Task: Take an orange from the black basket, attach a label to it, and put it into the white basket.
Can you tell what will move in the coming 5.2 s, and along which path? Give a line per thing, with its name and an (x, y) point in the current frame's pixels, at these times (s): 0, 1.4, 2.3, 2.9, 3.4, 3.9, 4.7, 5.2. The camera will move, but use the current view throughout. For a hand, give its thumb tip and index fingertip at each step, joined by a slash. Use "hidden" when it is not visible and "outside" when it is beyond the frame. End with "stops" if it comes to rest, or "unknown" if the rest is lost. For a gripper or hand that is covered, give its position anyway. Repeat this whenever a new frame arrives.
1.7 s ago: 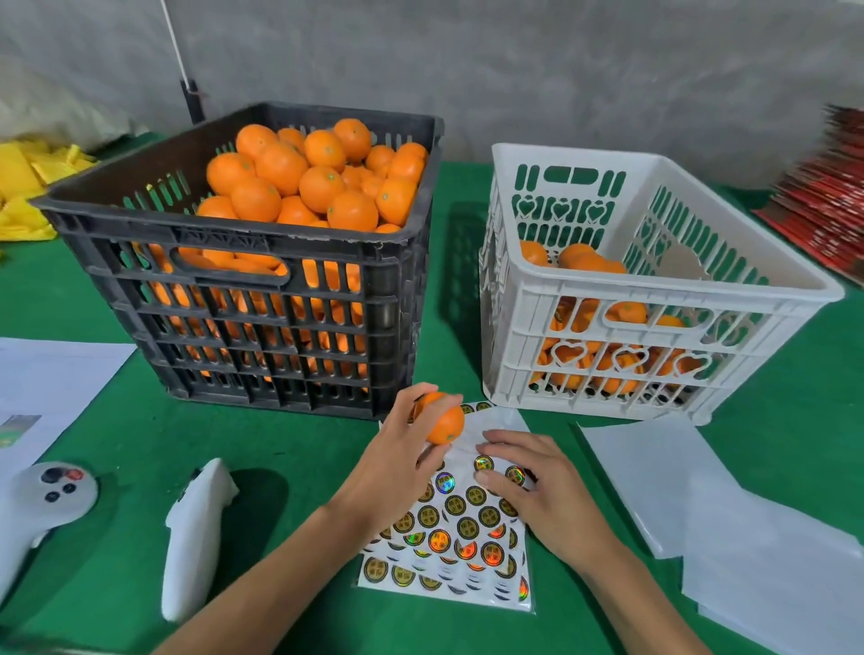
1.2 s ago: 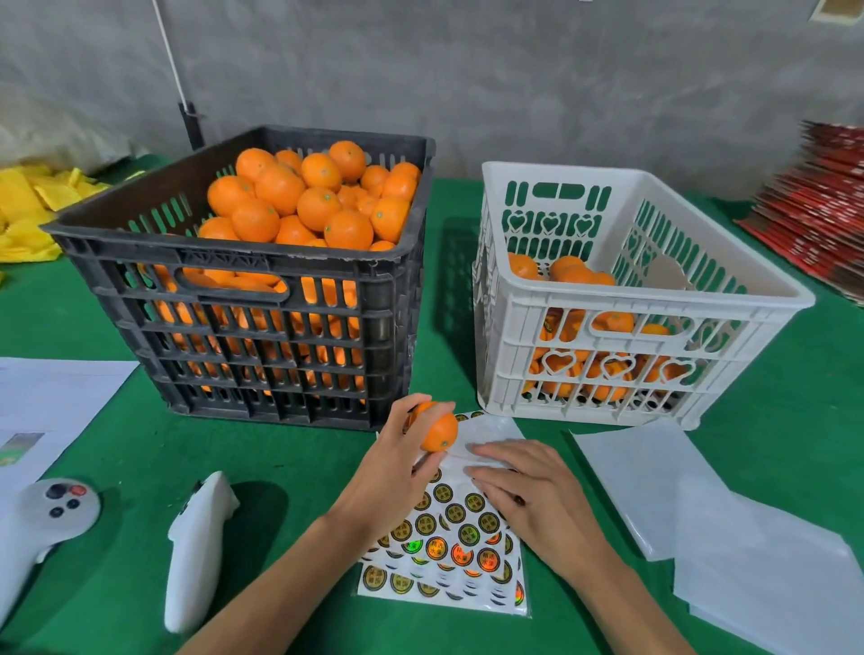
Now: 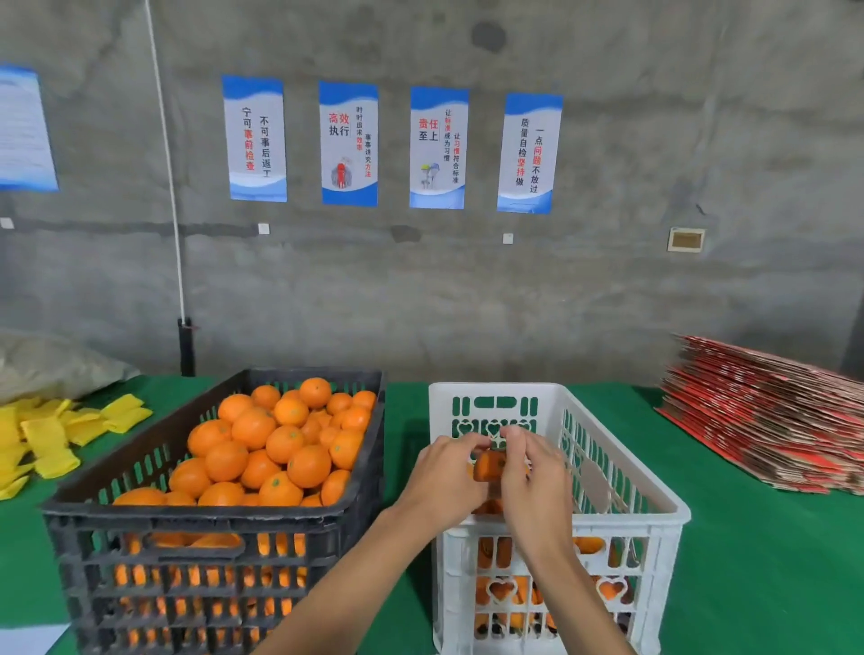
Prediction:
orange: hidden (351, 538) outside outside outside (437, 524) hidden hidden
orange: hidden hidden hidden hidden hidden hidden (311, 464) (342, 431)
left hand: (497, 479)/(494, 438) (357, 574)/(359, 511) outside outside outside (455, 559)/(441, 492) (306, 482)/(322, 436) (361, 450)/(348, 392)
right hand: (517, 431)/(492, 437) (366, 544)/(377, 511) outside outside outside (421, 556)/(458, 503) (357, 446)/(359, 423) (369, 446)/(380, 413)

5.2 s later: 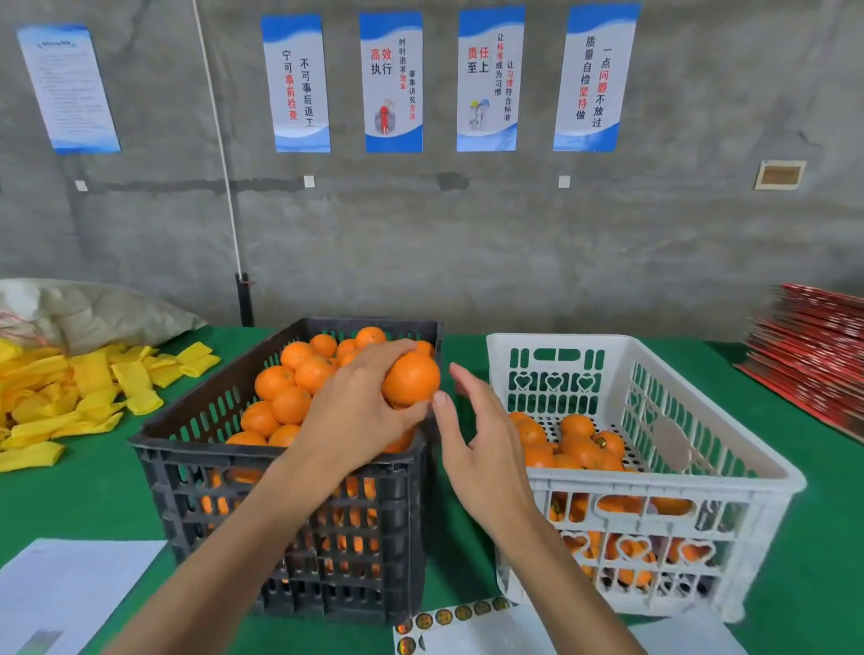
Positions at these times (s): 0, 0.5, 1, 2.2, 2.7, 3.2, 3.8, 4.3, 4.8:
orange: (410, 380) (473, 622) (491, 622) (490, 624) (499, 610) (562, 442) hidden hidden hidden
orange: (349, 391) (349, 391) (349, 391) (349, 391) (349, 391) (349, 391) (368, 379) (385, 369) (500, 572)
left hand: (431, 400)/(415, 339) (505, 643)/(475, 576) (518, 638)/(491, 577) (512, 634)/(485, 582) (522, 619)/(496, 565) (599, 445)/(558, 417) (382, 406)/(389, 373) (393, 392)/(394, 355) (529, 603)/(520, 523)
right hand: (441, 396)/(450, 362) (515, 652)/(503, 605) outside outside (565, 606)/(559, 609) (551, 490)/(593, 437) (407, 390)/(419, 360) (421, 380)/(426, 357) (512, 561)/(507, 526)

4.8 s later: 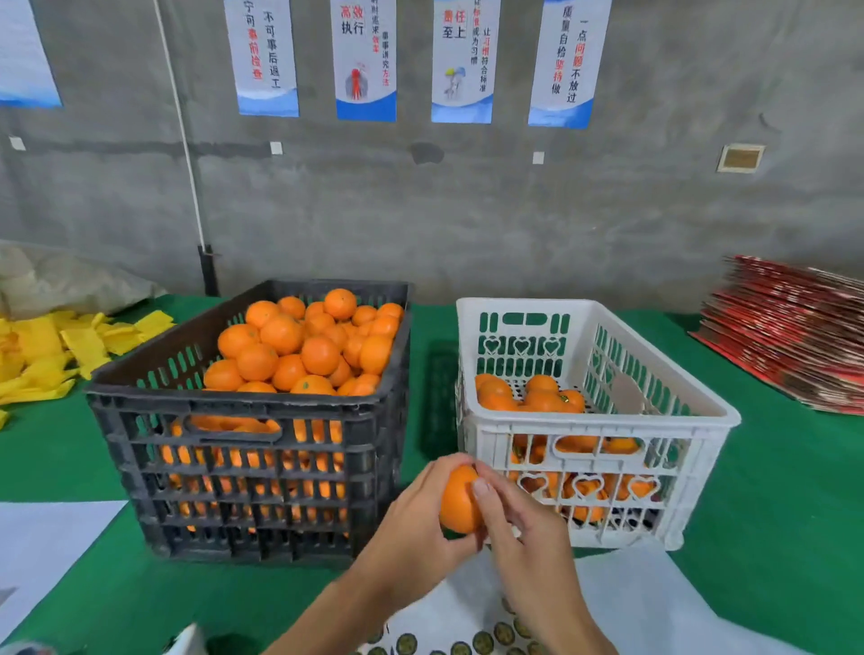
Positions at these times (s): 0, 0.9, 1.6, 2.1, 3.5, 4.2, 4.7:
orange: (462, 498) (445, 562) (444, 562) (444, 561) hidden hidden hidden
orange: (320, 355) (320, 355) (320, 355) (320, 355) (320, 355) (393, 313) (469, 554)
left hand: (489, 528)/(482, 458) (475, 579)/(445, 522) (476, 579)/(445, 523) (475, 577)/(443, 522) (423, 320)/(425, 311) (402, 334)/(392, 290) (478, 571)/(467, 510)
right hand: (473, 489)/(470, 459) (496, 648)/(497, 616) (494, 638)/(497, 613) (506, 648)/(504, 628) (484, 345)/(473, 327) (422, 328)/(428, 305) (507, 569)/(499, 554)

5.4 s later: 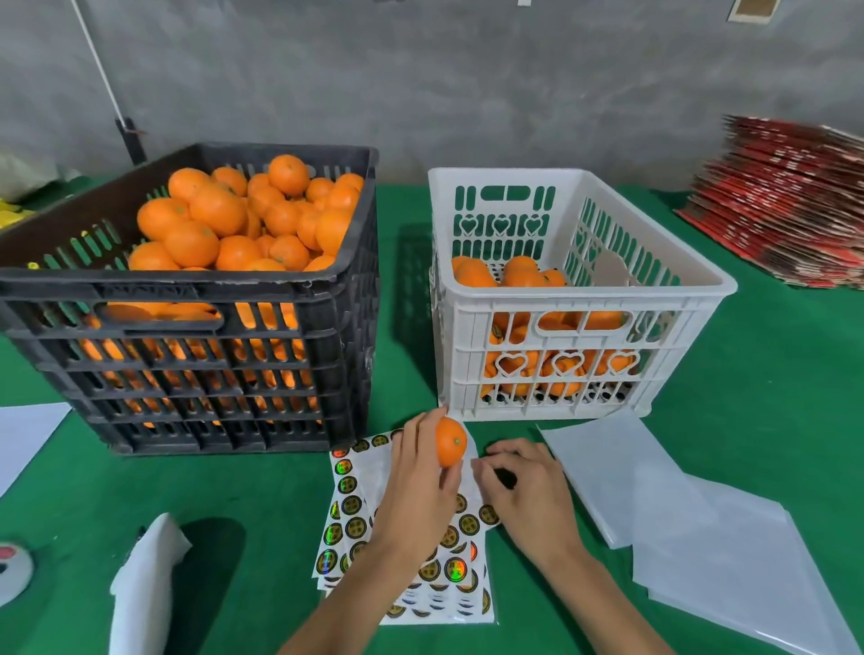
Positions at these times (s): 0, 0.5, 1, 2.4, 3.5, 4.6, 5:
orange: (448, 440) (441, 438) (441, 439) (472, 251) hidden hidden hidden
orange: (217, 211) (217, 211) (217, 211) (217, 211) (320, 152) (441, 442) (433, 440)
left hand: (458, 457)/(446, 406) (455, 457)/(436, 407) (459, 457)/(438, 407) (447, 214)/(462, 173) (322, 185)/(305, 67) (468, 472)/(430, 412) (449, 446)/(426, 407)
right hand: (478, 462)/(482, 467) (471, 473)/(473, 458) (492, 437)/(488, 454) (464, 212)/(469, 182) (311, 101)/(334, 91) (486, 508)/(486, 487) (459, 519)/(461, 473)

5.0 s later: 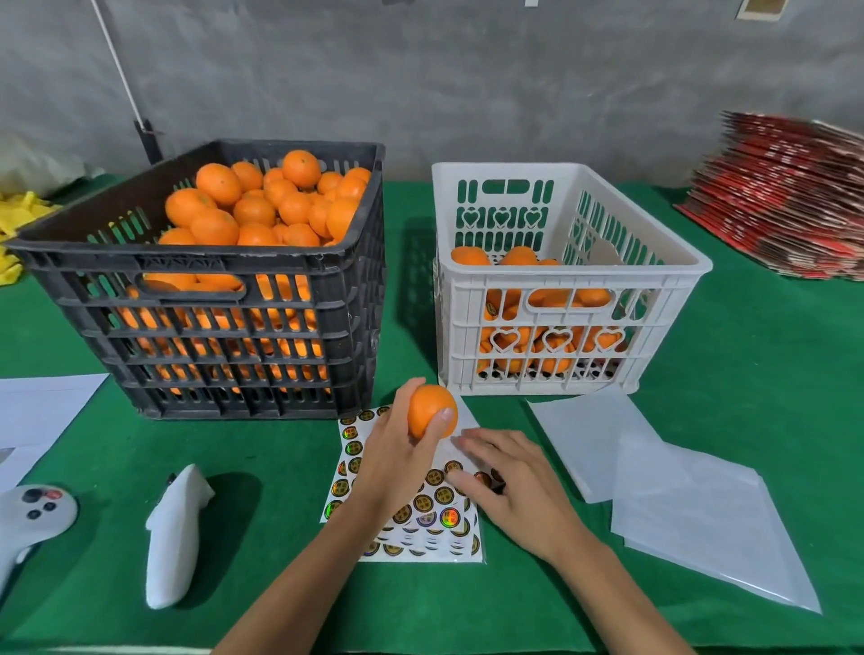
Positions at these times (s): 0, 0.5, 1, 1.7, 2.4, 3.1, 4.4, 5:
orange: (432, 411) (421, 406) (424, 410) (467, 253) hidden hidden hidden hidden
orange: hidden hidden hidden hidden hidden (288, 243) (384, 408) (372, 408)
left hand: (445, 409)/(425, 377) (427, 400)/(414, 378) (432, 405)/(418, 377) (483, 238)/(469, 213) (317, 207)/(317, 205) (284, 251)/(304, 226) (407, 421)/(378, 375) (388, 415)/(365, 383)
right hand: (453, 473)/(456, 437) (442, 472)/(442, 460) (463, 434)/(454, 437) (456, 310)/(501, 236) (387, 191)/(409, 164) (326, 170)/(337, 152) (381, 492)/(378, 457) (369, 498)/(372, 470)

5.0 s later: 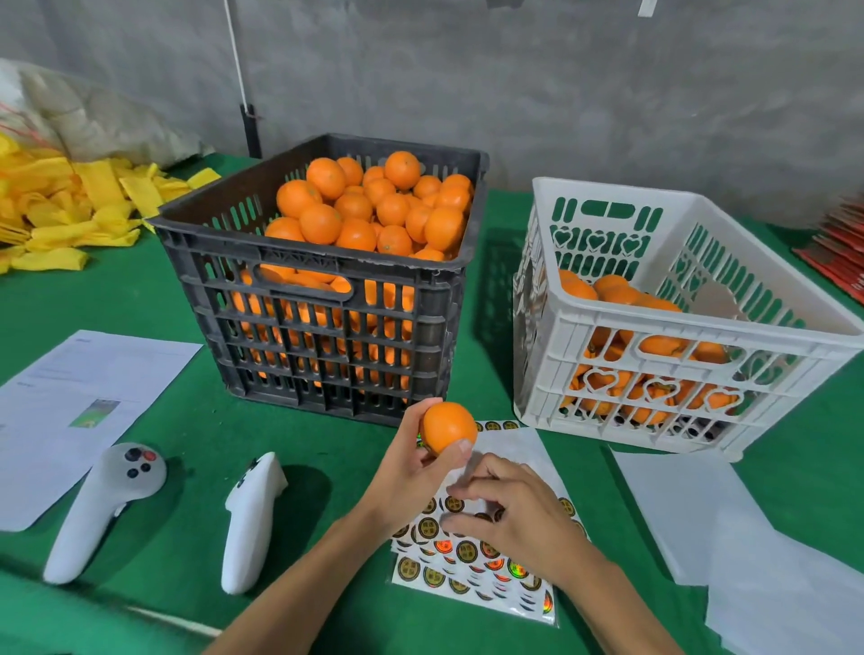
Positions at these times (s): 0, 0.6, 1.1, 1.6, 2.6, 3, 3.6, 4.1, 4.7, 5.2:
orange: (448, 428) (447, 429) (579, 308) (598, 260) hidden hidden hidden hidden hidden hidden
orange: hidden hidden hidden hidden (494, 159) (525, 364) (475, 453) (475, 453) (473, 453) (524, 377)
left hand: (469, 441)/(445, 401) (470, 443)/(446, 403) (617, 340)/(577, 262) (603, 220)/(592, 162) (495, 197)/(512, 128) (530, 393)/(535, 322) (497, 480)/(481, 414) (496, 480)/(479, 415) (493, 482)/(478, 416) (531, 390)/(533, 329)
right hand: (441, 525)/(443, 494) (505, 441)/(494, 449) (565, 336)/(616, 289) (625, 233)/(648, 200) (507, 156)/(520, 130) (547, 364)/(547, 331) (495, 544)/(497, 491) (500, 526)/(494, 500) (523, 486)/(510, 493) (524, 394)/(532, 358)

